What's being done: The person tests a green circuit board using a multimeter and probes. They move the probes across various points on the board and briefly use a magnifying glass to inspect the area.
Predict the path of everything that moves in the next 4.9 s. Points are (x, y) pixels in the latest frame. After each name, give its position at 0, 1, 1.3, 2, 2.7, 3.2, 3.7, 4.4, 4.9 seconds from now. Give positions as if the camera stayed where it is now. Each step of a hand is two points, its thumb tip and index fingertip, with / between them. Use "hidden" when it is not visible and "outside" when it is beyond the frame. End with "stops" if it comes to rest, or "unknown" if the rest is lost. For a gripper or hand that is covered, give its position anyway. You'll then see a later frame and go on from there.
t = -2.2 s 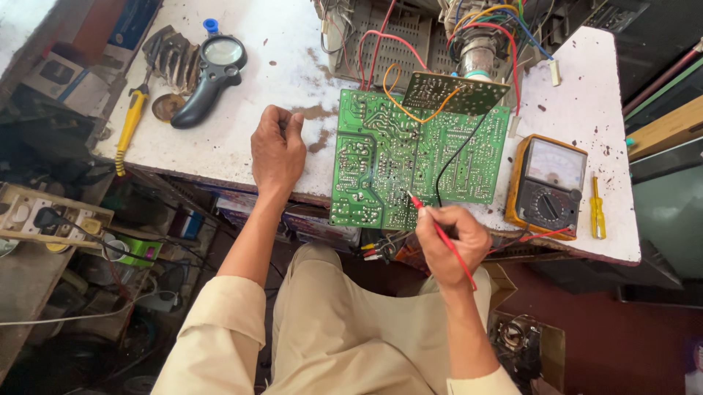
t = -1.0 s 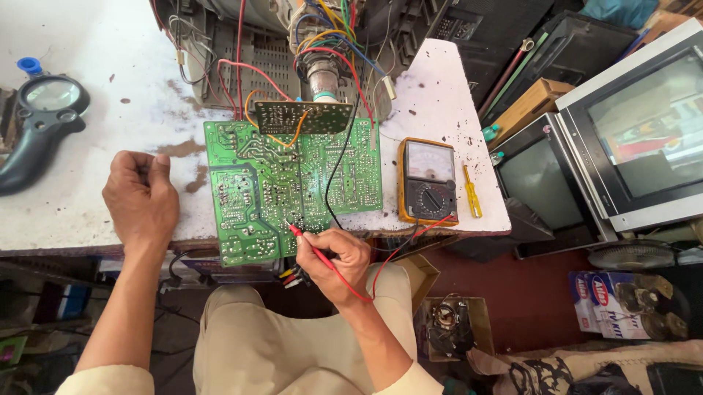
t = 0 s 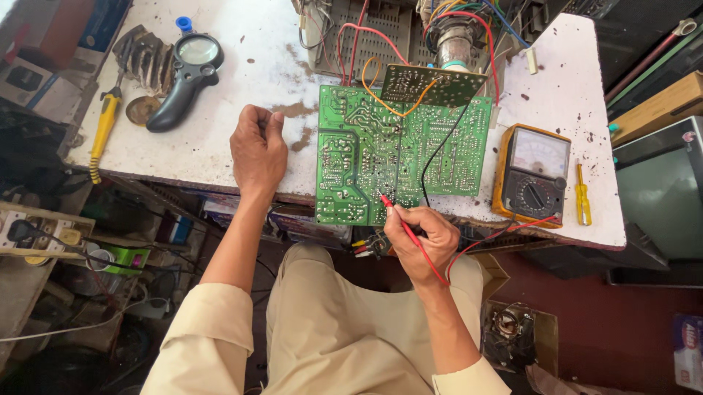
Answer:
right hand: (391, 208)/(397, 210) (400, 210)/(405, 214) (398, 211)/(404, 215) (394, 210)/(402, 216) (398, 210)/(404, 216) (397, 211)/(405, 215) (404, 211)/(410, 217) (396, 211)/(404, 219) (397, 211)/(404, 217)

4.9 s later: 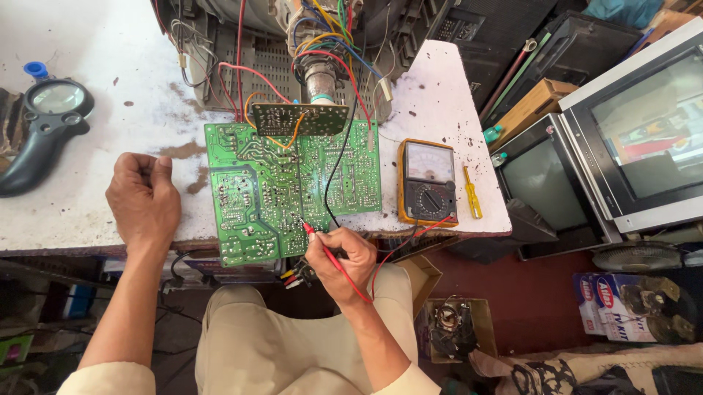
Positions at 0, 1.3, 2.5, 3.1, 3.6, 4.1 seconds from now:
red multimeter probe: (328, 253) (468, 215) (345, 255) (338, 251) (331, 253) (329, 252)
right hand: (313, 236)/(320, 241) (449, 190)/(455, 190) (325, 241)/(328, 237) (319, 234)/(324, 233) (312, 236)/(318, 236) (313, 236)/(319, 237)

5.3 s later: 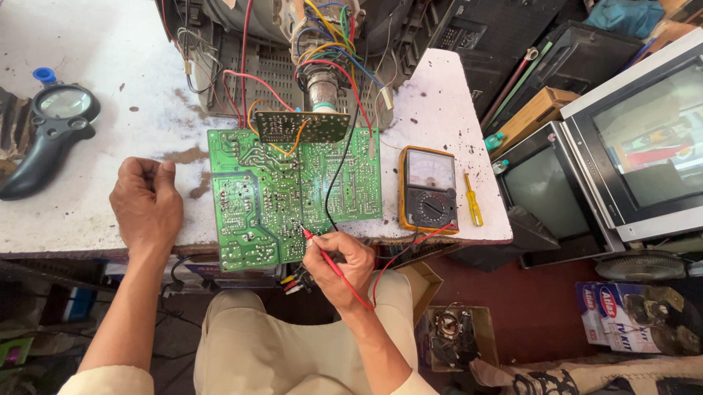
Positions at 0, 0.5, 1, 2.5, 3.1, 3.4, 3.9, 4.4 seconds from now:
red multimeter probe: (327, 259) (334, 259) (339, 254) (331, 254) (329, 253) (330, 252) (350, 251) (340, 261)
right hand: (310, 244)/(317, 244) (315, 242)/(320, 243) (321, 238)/(325, 238) (312, 236)/(318, 240) (310, 236)/(316, 238) (312, 237)/(317, 238) (330, 234)/(336, 233) (323, 245)/(329, 246)

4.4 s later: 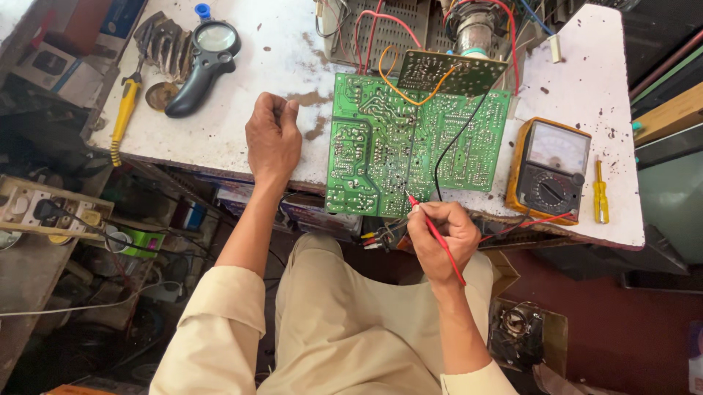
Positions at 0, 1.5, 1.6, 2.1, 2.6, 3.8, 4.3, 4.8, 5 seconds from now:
red multimeter probe: (433, 229) (424, 224) (424, 225) (420, 225) (416, 224) (416, 227) (424, 227) (415, 224) (416, 223)
right hand: (417, 210)/(423, 212) (408, 202)/(415, 205) (406, 202)/(413, 203) (402, 202)/(408, 200) (399, 201)/(406, 199) (399, 205)/(405, 207) (409, 203)/(417, 210) (399, 202)/(405, 203) (401, 200)/(406, 203)

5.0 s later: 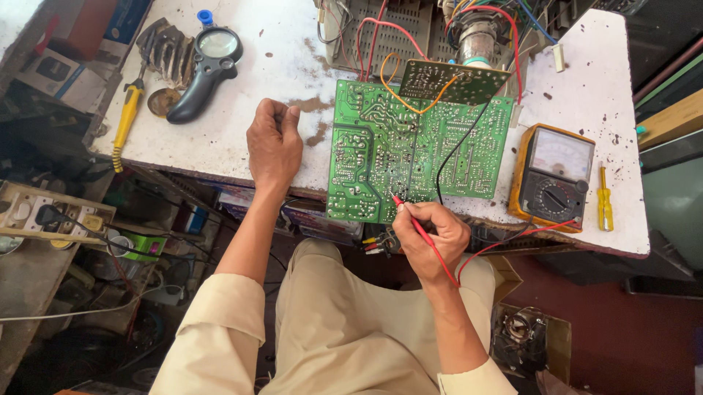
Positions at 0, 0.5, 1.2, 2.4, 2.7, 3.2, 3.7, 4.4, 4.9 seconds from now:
red multimeter probe: (418, 228) (415, 230) (425, 235) (419, 234) (429, 238) stops
right hand: (403, 206)/(409, 208) (401, 210)/(409, 210) (410, 213)/(416, 219) (404, 212)/(410, 216) (415, 214)/(422, 219) stops

